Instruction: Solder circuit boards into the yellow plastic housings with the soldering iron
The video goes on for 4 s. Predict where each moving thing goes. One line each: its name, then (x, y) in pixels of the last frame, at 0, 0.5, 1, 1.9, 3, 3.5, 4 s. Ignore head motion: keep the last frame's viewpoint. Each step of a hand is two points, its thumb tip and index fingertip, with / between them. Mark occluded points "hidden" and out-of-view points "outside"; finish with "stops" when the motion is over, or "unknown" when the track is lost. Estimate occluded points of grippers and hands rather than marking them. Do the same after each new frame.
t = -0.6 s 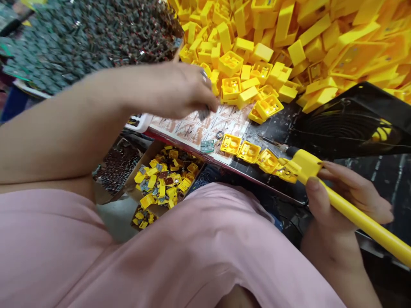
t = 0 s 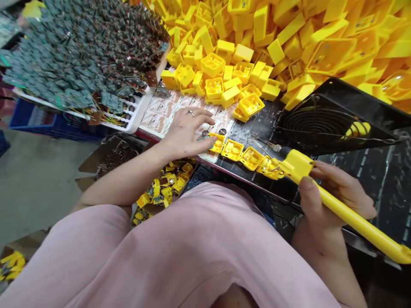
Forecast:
yellow soldering iron: (316, 187) (313, 188) (299, 185) (294, 192) (287, 196) (286, 198) hidden
left hand: (212, 138)/(211, 127) (222, 140)/(222, 144) (223, 138)/(222, 142) (226, 140)/(221, 144) (224, 145)/(219, 149) stops
right hand: (297, 174)/(319, 161) (294, 177)/(313, 164) (283, 178)/(307, 163) (277, 183)/(285, 187) (263, 189)/(272, 190) (268, 195)/(274, 198) unknown

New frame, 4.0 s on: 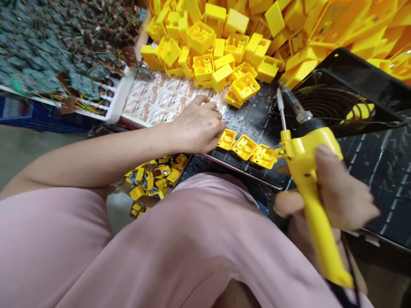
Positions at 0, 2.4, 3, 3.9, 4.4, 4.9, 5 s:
yellow soldering iron: hidden (288, 164) (294, 183) (265, 187) (270, 189) (278, 187) (283, 183)
left hand: (217, 136)/(213, 138) (204, 125)/(200, 121) (203, 138)/(204, 143) stops

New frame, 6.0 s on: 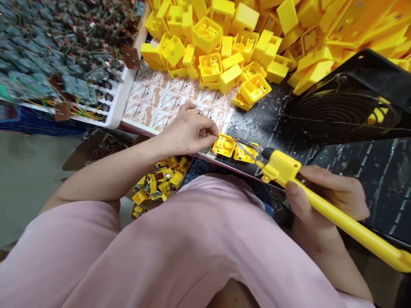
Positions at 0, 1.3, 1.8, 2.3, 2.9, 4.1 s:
yellow soldering iron: (305, 190) hidden (286, 144) (264, 136) (290, 155) hidden
yellow plastic housing: (224, 145) (224, 145) (224, 145) (224, 145) (211, 137) hidden
left hand: (214, 137)/(212, 139) (217, 138)/(216, 140) (150, 64)/(151, 60) unknown

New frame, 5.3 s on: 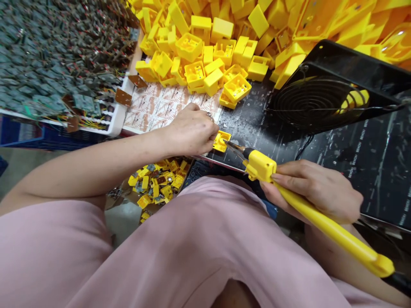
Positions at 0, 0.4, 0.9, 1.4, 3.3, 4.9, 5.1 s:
yellow soldering iron: (286, 190) (288, 179) (287, 176) (268, 182) (302, 188) (348, 173) (388, 196)
small brown circuit board: hidden hidden hidden hidden hidden (306, 167) (344, 179)
left hand: (208, 137)/(204, 140) (207, 126)/(209, 127) (207, 131)/(208, 134) (210, 129)/(208, 132) (207, 131)/(207, 133) (212, 129)/(204, 127) (214, 129)/(205, 128)
right hand: (263, 179)/(269, 184) (266, 168)/(291, 144) (265, 168)/(294, 145) (244, 172)/(255, 178) (278, 176)/(306, 158) (298, 183)/(311, 172) (329, 193)/(341, 181)

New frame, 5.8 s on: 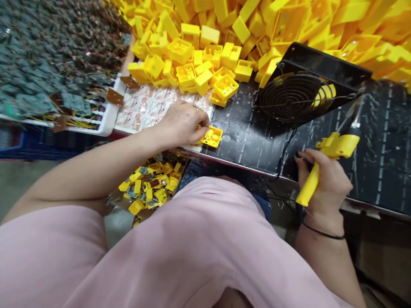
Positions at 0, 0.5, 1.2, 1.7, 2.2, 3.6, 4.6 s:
yellow soldering iron: (329, 152) (289, 140) (233, 123) (244, 119) (281, 169) (270, 164) (287, 174)
yellow plastic housing: (197, 136) (194, 137) (196, 141) (197, 144) hidden hidden (147, 159)
yellow plastic housing: (213, 137) (213, 137) (213, 136) (215, 138) (215, 138) (215, 138) (162, 163)
left hand: (203, 127)/(203, 129) (203, 120)/(207, 118) (205, 129)/(204, 131) (204, 130)/(205, 131) (205, 130)/(204, 132) (205, 130)/(204, 132) (148, 163)/(167, 154)

